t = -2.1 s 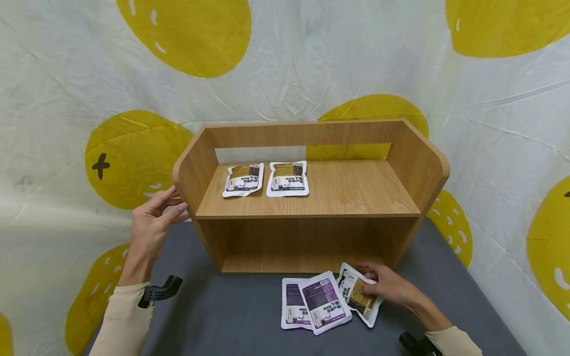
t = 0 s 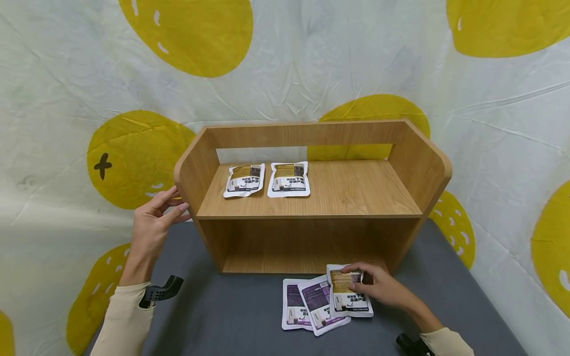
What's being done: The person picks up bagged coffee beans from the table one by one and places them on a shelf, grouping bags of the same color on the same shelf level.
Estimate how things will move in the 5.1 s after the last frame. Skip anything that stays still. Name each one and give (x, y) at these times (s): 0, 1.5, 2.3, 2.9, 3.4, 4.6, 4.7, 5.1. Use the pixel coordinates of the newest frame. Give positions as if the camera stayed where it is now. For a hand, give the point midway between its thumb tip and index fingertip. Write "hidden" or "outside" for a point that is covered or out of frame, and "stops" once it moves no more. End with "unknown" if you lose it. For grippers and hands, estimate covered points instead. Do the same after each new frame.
yellow and white coffee bag: (349, 291) (347, 269) (343, 251) (344, 228) (345, 209) (345, 181) stops
right hand: (352, 280) (355, 262) (354, 241) (356, 219) (357, 200) (359, 170) (358, 169) (355, 167)

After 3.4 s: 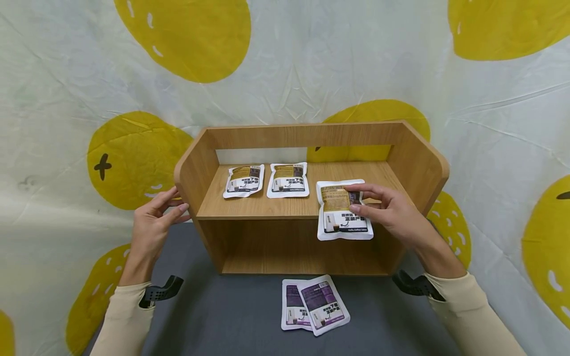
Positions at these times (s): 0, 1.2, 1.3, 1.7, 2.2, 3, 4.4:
yellow and white coffee bag: (344, 210) (344, 181) (343, 180) (341, 177) (340, 177) stops
right hand: (355, 200) (358, 171) (357, 169) (354, 168) (354, 169) (363, 169) (333, 245)

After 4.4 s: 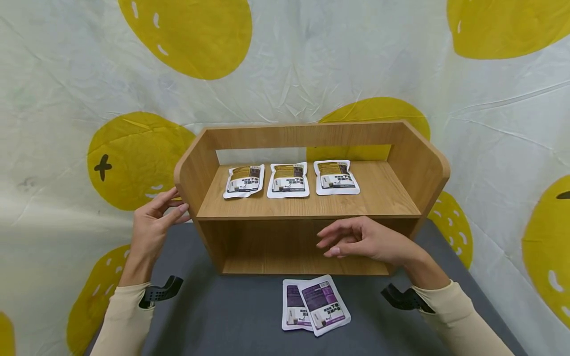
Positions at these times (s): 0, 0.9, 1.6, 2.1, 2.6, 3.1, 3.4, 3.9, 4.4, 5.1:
purple and white coffee bag: (324, 305) (324, 305) (324, 305) (324, 305) (324, 305) (323, 301) (320, 300) (314, 301) (305, 299) (288, 292)
right hand: (334, 245) (332, 271) (334, 277) (337, 288) (334, 289) (325, 292) (325, 292) (323, 294) (316, 297) (300, 291)

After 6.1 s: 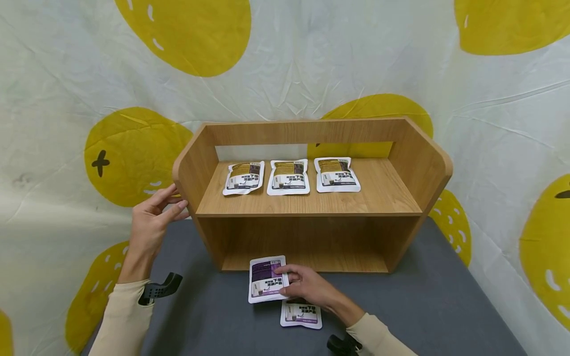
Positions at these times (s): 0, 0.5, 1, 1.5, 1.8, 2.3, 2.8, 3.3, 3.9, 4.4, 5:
purple and white coffee bag: (269, 279) (262, 277) (254, 273) (250, 269) (248, 265) (247, 256) (247, 248) stops
right hand: (282, 285) (275, 282) (272, 282) (268, 284) (267, 281) (264, 275) (263, 267) (268, 264) (289, 273) (308, 283) (321, 286)

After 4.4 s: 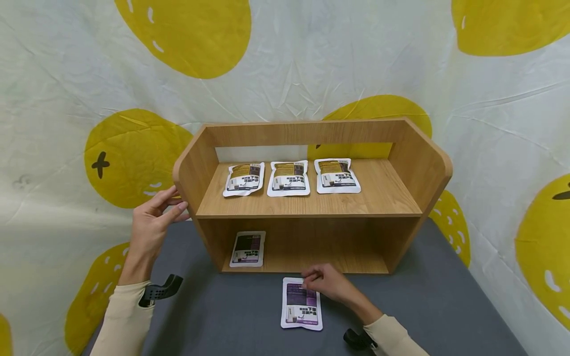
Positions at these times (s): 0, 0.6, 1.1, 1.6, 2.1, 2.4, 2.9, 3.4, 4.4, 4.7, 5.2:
purple and white coffee bag: (301, 304) (301, 304) (302, 302) (298, 302) (297, 303) (296, 302) (296, 298) (289, 299) (289, 285) (291, 280) (293, 275)
right hand: (308, 284) (321, 287) (316, 294) (313, 290) (307, 297) (300, 303) (305, 303) (306, 305) (307, 293) (309, 289) (310, 289)

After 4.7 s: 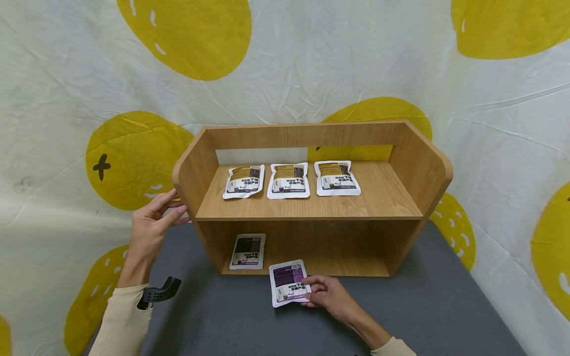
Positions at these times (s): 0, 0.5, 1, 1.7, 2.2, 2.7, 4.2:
purple and white coffee bag: (290, 283) (292, 277) (291, 274) (289, 272) (289, 266) (289, 258) (290, 251)
right hand: (309, 291) (310, 291) (311, 289) (310, 289) (311, 284) (310, 276) (308, 271)

